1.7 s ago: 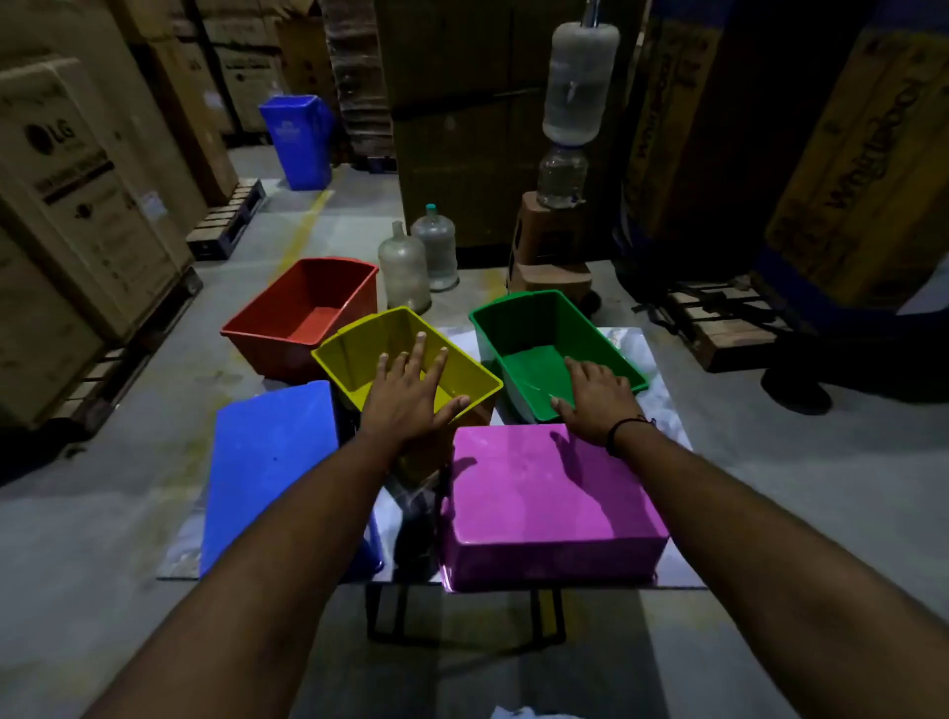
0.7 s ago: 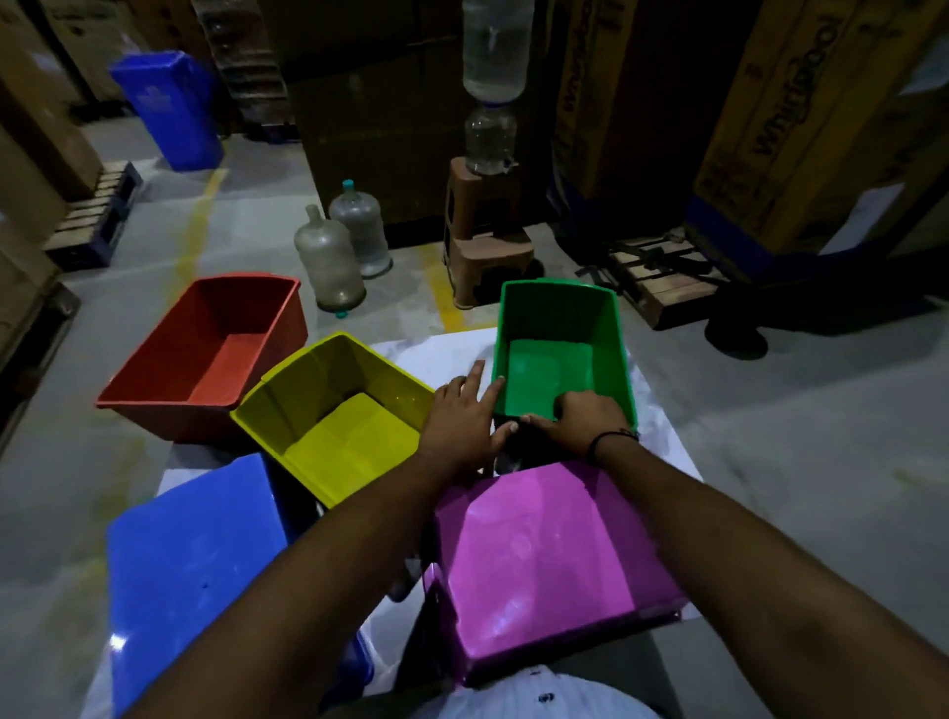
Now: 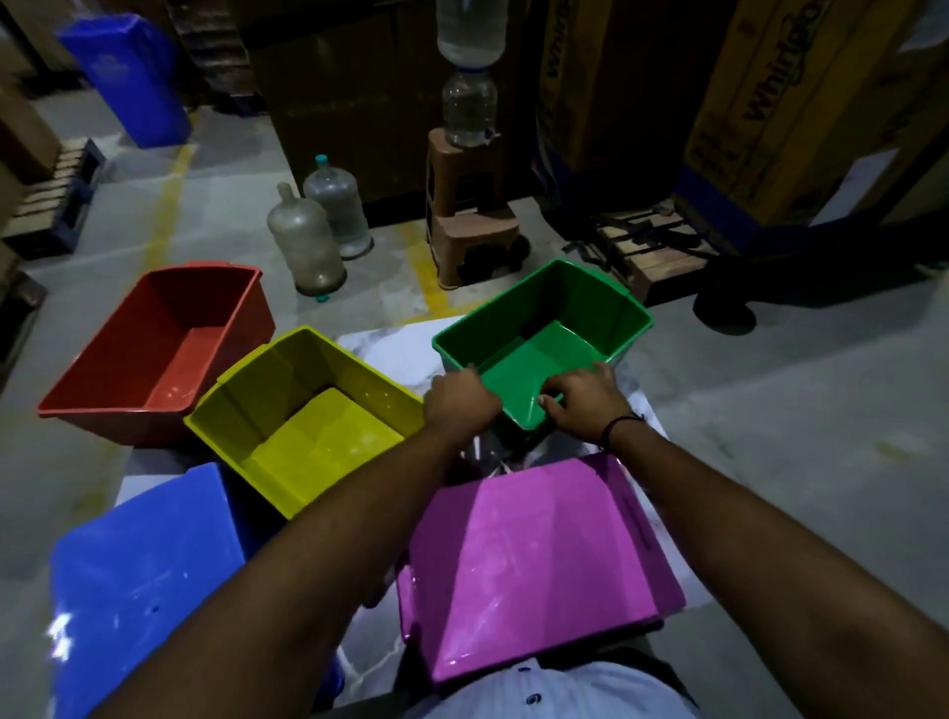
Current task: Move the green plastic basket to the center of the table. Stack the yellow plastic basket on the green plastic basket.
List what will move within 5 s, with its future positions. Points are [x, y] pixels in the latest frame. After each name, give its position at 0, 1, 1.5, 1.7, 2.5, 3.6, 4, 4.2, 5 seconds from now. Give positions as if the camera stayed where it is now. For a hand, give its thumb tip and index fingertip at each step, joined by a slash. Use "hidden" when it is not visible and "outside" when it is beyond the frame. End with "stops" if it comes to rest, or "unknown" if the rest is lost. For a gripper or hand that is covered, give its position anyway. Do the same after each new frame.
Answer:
green plastic basket: [543, 344] [566, 308] [573, 290] [571, 288] [559, 328] stops
yellow plastic basket: [308, 420] [308, 420] [308, 420] [308, 420] [308, 420] [349, 382] [328, 388] [329, 388] [307, 348]
left hand: [483, 395]/[470, 383] [468, 366]/[459, 373] [458, 355]/[461, 357] [457, 351]/[461, 352] [387, 382]/[378, 370] [341, 447]/[258, 441] [334, 465]/[234, 472] [308, 462]/[224, 455] [244, 467]/[186, 433]
right hand: [545, 397]/[552, 397] [584, 342]/[614, 305] [605, 321]/[614, 302] [605, 320]/[612, 306] [473, 380]/[465, 360] [425, 417]/[426, 375] [406, 424]/[400, 417] [409, 388]/[408, 374] [385, 319]/[398, 265]

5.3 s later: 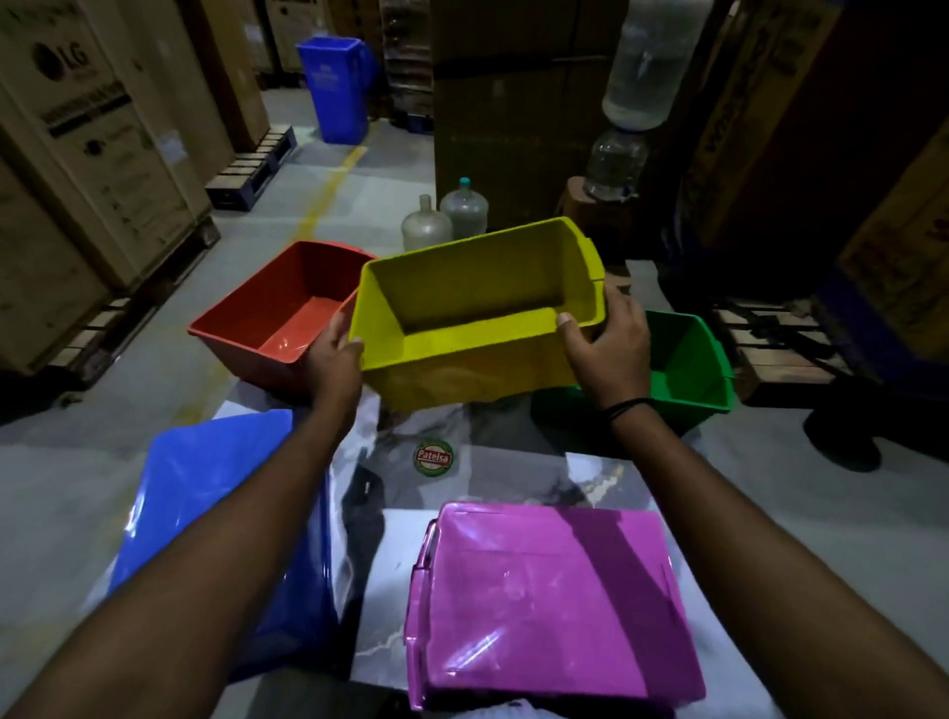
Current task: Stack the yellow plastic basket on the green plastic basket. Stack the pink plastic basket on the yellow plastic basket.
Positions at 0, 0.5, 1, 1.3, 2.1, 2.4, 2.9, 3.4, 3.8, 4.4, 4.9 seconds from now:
yellow plastic basket: [477, 314] [633, 301] [653, 329] [636, 343] [632, 351] stops
pink plastic basket: [549, 603] [549, 603] [549, 603] [549, 603] [549, 603] [549, 603] [550, 594] [550, 520] [545, 529] [518, 529] [517, 518]
left hand: [360, 351]/[342, 321] [551, 320]/[537, 271] [591, 349]/[569, 311] [585, 374]/[560, 335] [572, 384]/[540, 350] [554, 421]/[515, 397] [496, 482]/[455, 514] [492, 418]/[461, 426] [470, 447]/[434, 420] [412, 429]/[403, 452] [399, 491]/[403, 461]
right hand: [565, 318]/[592, 289] [691, 341]/[718, 346] [703, 365]/[731, 377] [691, 389]/[727, 393] [689, 401]/[733, 397] [664, 443]/[698, 424] [608, 471]/[628, 510] [636, 449]/[640, 436] [643, 491]/[671, 431] [648, 503]/[644, 526] [632, 592]/[639, 570]

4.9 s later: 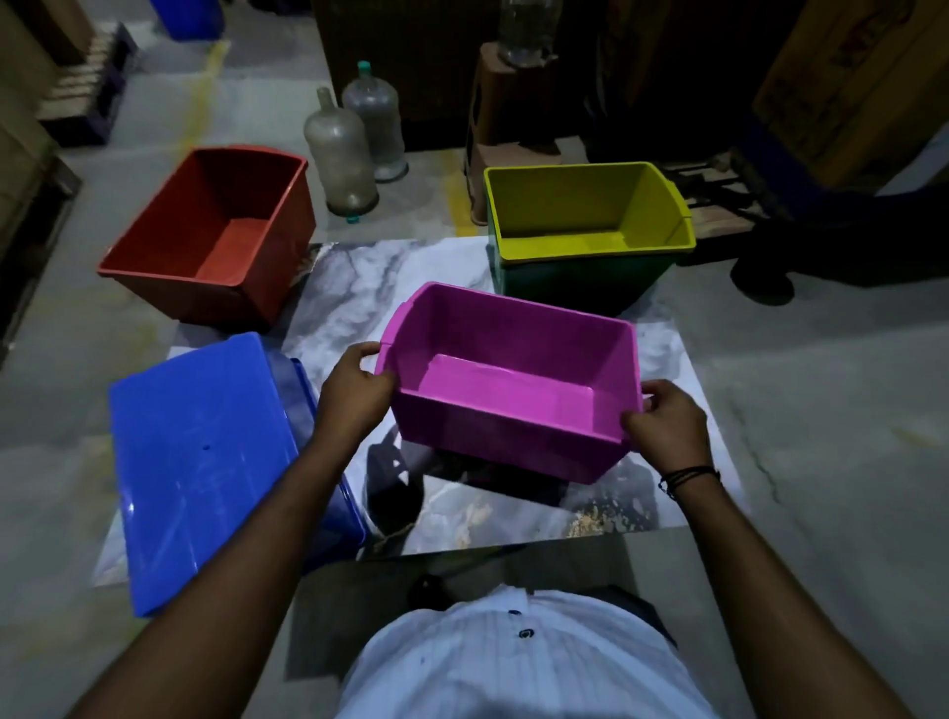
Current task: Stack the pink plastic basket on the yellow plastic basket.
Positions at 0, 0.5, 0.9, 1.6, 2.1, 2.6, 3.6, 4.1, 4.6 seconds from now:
pink plastic basket: [512, 383] [522, 382] [535, 411] [538, 414] [507, 413] [502, 371] [647, 156] [646, 145] [622, 179]
left hand: [396, 380]/[391, 354] [586, 461]/[561, 427] [617, 529]/[588, 529] [462, 482]/[456, 489] [389, 425]/[399, 416] [365, 336]/[388, 311] [568, 162]/[549, 120] [578, 171]/[546, 137] [571, 220]/[530, 190]
right hand: [628, 414]/[630, 396] [648, 412]/[639, 409] [656, 445]/[638, 422] [557, 470]/[550, 454] [618, 387]/[626, 386] [628, 367]/[638, 355] [710, 185]/[733, 206] [695, 171]/[712, 183] [661, 228]/[684, 230]

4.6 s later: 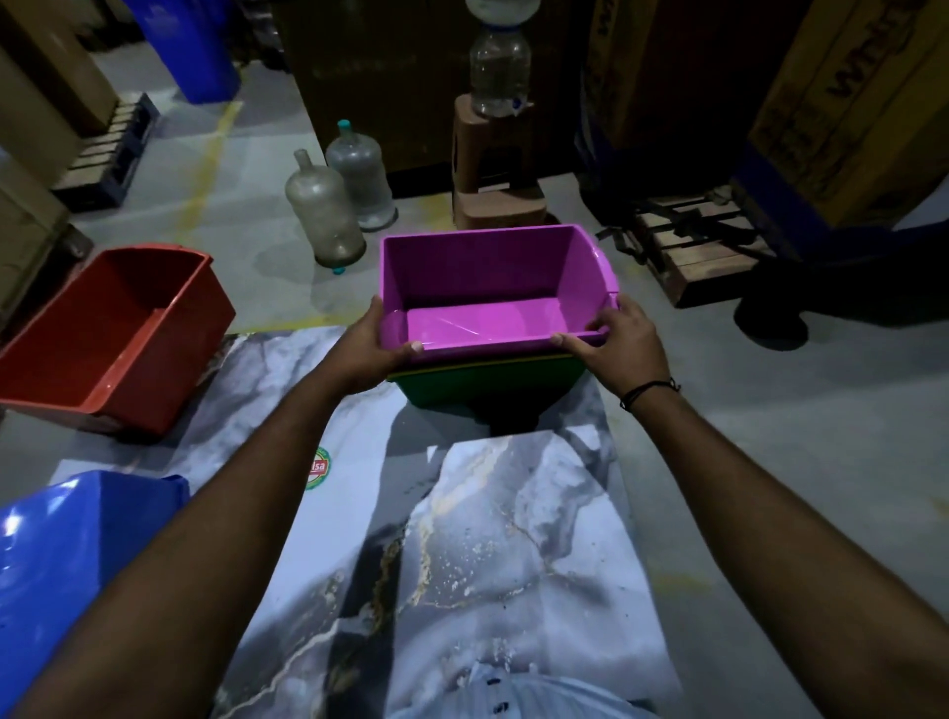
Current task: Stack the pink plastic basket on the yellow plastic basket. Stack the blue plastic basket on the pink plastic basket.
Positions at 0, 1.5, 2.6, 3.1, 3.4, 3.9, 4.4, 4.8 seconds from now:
pink plastic basket: [494, 293] [490, 309] [459, 330] stops
blue plastic basket: [71, 563] [71, 563] [71, 563] [132, 581] [157, 574] [314, 519] [338, 496] [362, 477]
left hand: [430, 346]/[403, 301] [412, 368]/[389, 343] [156, 548]/[151, 500] [7, 649]/outside [33, 645]/outside [205, 628]/[173, 565] [161, 563]/[149, 542] [184, 602]/[186, 542]
right hand: [555, 340]/[589, 337] [546, 355]/[598, 327] [271, 533]/[306, 477] [99, 658]/[139, 585] [106, 660]/[155, 592] [235, 612]/[303, 541] [293, 631]/[345, 549] [343, 594]/[419, 528]

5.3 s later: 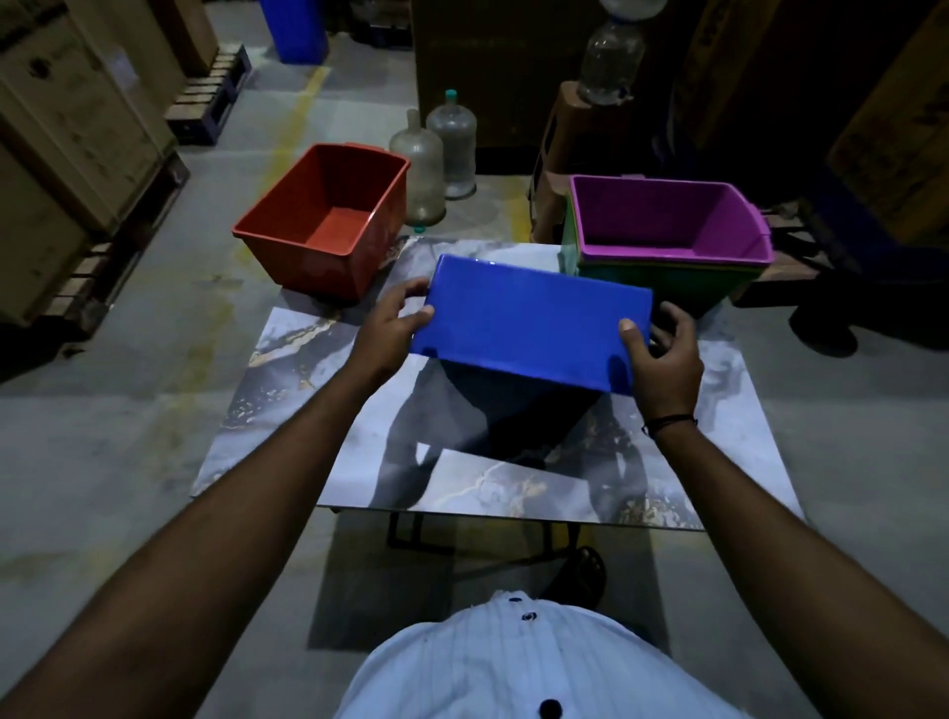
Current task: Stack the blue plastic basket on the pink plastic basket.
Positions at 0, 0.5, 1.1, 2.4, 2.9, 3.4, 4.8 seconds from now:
blue plastic basket: [534, 329] [516, 362] [504, 388] [463, 362] [455, 388] [469, 358] [659, 169]
left hand: [430, 316]/[430, 290] [428, 321]/[423, 297] [396, 339]/[393, 306] [358, 415]/[388, 408] [352, 398]/[354, 387] [360, 395]/[368, 384] [534, 166]/[528, 119]
right hand: [626, 324]/[659, 309] [615, 324]/[640, 313] [621, 355]/[634, 311] [549, 372]/[575, 362] [560, 379]/[572, 359] [537, 306]/[565, 313] [806, 172]/[834, 149]

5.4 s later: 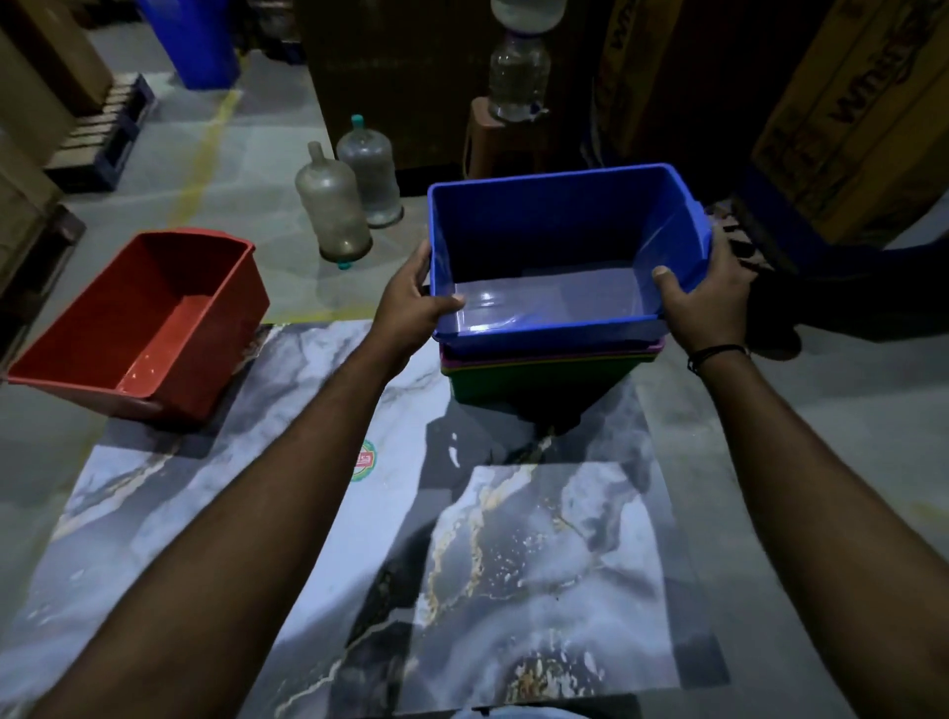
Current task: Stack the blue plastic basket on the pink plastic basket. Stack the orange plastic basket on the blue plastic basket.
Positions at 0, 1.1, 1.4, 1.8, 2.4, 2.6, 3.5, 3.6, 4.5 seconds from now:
blue plastic basket: [560, 259] [544, 300] stops
orange plastic basket: [151, 326] [151, 326] [151, 326] [151, 326] [151, 326] [158, 325] [297, 420] [303, 417] [303, 394]
left hand: [458, 312]/[442, 246] [497, 345]/[443, 298] [493, 352]/[446, 316] [404, 408]/[377, 367] [183, 417]/[143, 364] [182, 428]/[158, 394] [136, 478]/[125, 429] [123, 471]/[117, 429] [104, 369]/[93, 389]
right hand: [662, 266]/[714, 231] [593, 327]/[657, 291] [598, 326]/[653, 296] [480, 400]/[515, 365] [315, 448]/[343, 408] [307, 464]/[326, 422] [364, 441]/[374, 414] [369, 446]/[372, 424] [368, 342]/[363, 350]

